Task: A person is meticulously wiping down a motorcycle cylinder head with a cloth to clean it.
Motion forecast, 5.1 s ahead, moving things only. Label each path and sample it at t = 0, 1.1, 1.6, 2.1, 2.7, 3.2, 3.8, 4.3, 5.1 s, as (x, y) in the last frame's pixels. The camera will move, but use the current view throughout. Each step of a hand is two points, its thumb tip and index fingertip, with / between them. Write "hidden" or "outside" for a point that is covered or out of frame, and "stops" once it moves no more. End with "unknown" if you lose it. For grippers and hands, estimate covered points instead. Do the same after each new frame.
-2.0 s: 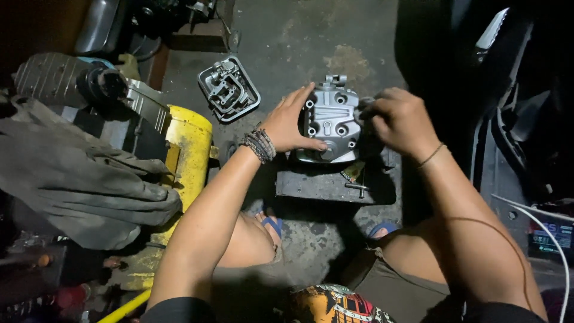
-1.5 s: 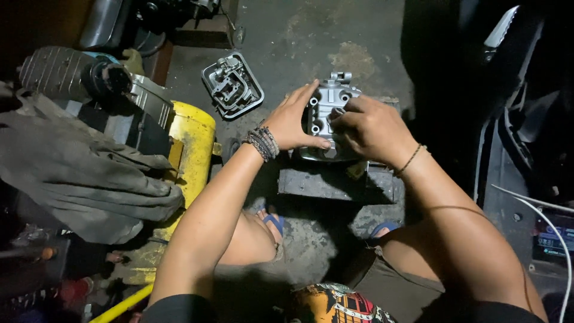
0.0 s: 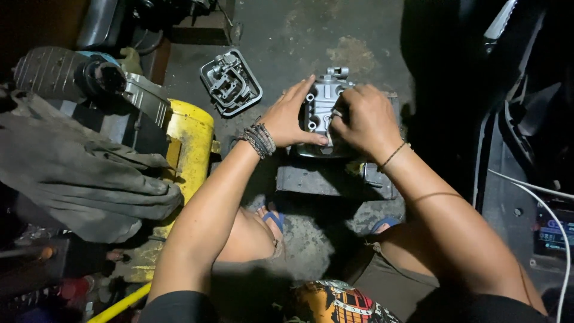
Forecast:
small grey cleaning rag: (339, 111) (360, 120) (361, 115) (383, 111) (360, 122) (360, 123) (363, 122) (372, 123) (359, 128)
right hand: (338, 122)/(346, 105) (361, 120)/(379, 104) (359, 117)/(374, 90) (381, 114)/(381, 104) (342, 123)/(371, 86) (342, 118)/(367, 86) (345, 121)/(363, 89) (357, 126)/(366, 95) (340, 124)/(357, 99)

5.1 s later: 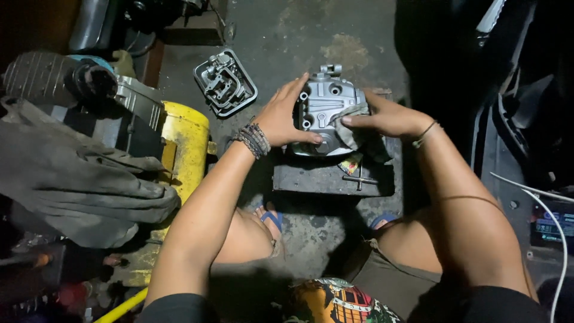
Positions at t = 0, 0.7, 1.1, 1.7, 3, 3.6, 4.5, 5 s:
small grey cleaning rag: (353, 126) (355, 123) (367, 125) (365, 117) (369, 90) (363, 96) (365, 98) (362, 106)
right hand: (334, 122)/(351, 96) (330, 119)/(352, 91) (347, 120)/(359, 90) (360, 98)/(354, 87) (369, 100)/(374, 86) (359, 97)/(370, 92) (364, 98)/(371, 91) (361, 103)/(369, 99)

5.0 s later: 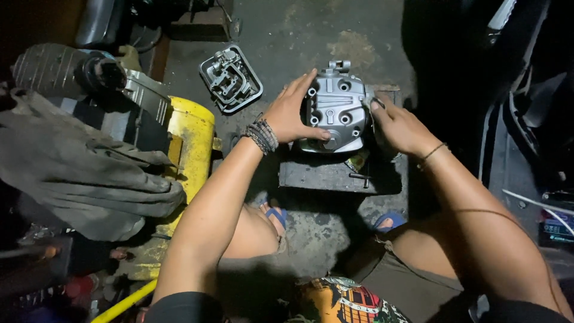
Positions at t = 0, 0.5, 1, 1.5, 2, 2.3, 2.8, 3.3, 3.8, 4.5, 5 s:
small grey cleaning rag: (372, 104) (369, 82) (369, 87) (372, 91) (367, 88) (368, 80) (371, 83) (373, 96) (374, 94) (373, 97) (370, 98)
right hand: (372, 101)/(378, 97) (369, 75)/(374, 76) (368, 82)/(377, 77) (368, 87)/(379, 80) (366, 86)/(373, 80) (369, 76)/(373, 79) (371, 79)/(378, 81) (375, 100)/(378, 86) (373, 94)/(380, 79) (369, 98)/(375, 90) (369, 94)/(376, 95)

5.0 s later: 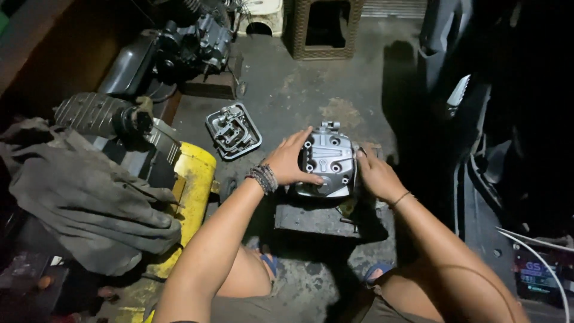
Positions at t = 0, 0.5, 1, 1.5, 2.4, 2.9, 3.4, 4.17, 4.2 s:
small grey cleaning rag: (359, 152) (362, 145) (362, 152) (375, 138) (320, 147) stops
right hand: (358, 149)/(364, 149) (359, 142)/(363, 143) (363, 158)/(363, 138) (388, 120)/(383, 122) (332, 177)/(324, 160) (328, 168)/(319, 151) (324, 165)/(320, 149) (322, 173)/(318, 158) (325, 171)/(322, 157)

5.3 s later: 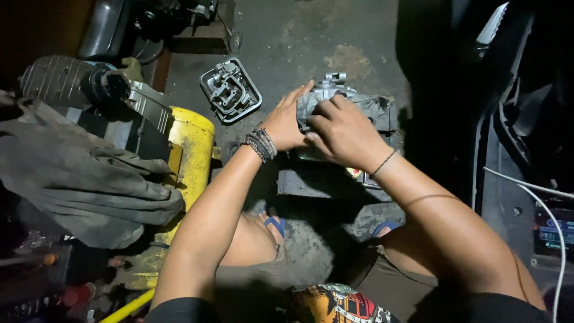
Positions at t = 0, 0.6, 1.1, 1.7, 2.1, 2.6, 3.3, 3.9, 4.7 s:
small grey cleaning rag: (319, 103) (317, 116) (354, 92) (352, 92) (341, 86) (362, 89) (341, 88) (328, 98) (324, 91)
right hand: (309, 135)/(314, 120) (315, 141)/(322, 135) (367, 110)/(379, 107) (360, 115)/(359, 106) (348, 107)/(343, 91) (377, 97)/(370, 90) (340, 116)/(344, 95) (335, 129)/(336, 108) (304, 135)/(322, 97)

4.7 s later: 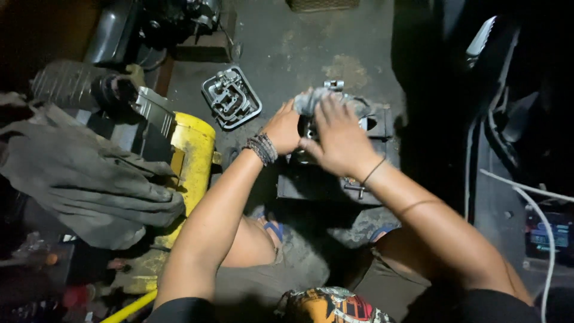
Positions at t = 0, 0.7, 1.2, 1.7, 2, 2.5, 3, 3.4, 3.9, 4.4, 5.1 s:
small grey cleaning rag: (321, 101) (312, 113) (315, 118) (319, 108) (315, 119) (318, 107) (347, 108) (338, 105) (371, 90) (339, 111) (278, 107)
left hand: (315, 141)/(310, 95) (316, 150)/(308, 91) (313, 148)/(309, 92) (322, 147)/(308, 90) (317, 149)/(308, 91) (315, 148)/(308, 92) (324, 153)/(311, 90) (321, 153)/(308, 90) (322, 153)/(308, 88) (317, 100)/(316, 97) (315, 124)/(317, 109)
right hand: (301, 143)/(319, 107) (309, 157)/(318, 118) (306, 157)/(317, 117) (308, 148)/(323, 110) (307, 152)/(316, 116) (312, 140)/(321, 106) (356, 130)/(359, 110) (328, 142)/(330, 108) (381, 97)/(381, 91) (369, 100)/(363, 95) (391, 85)/(387, 78)

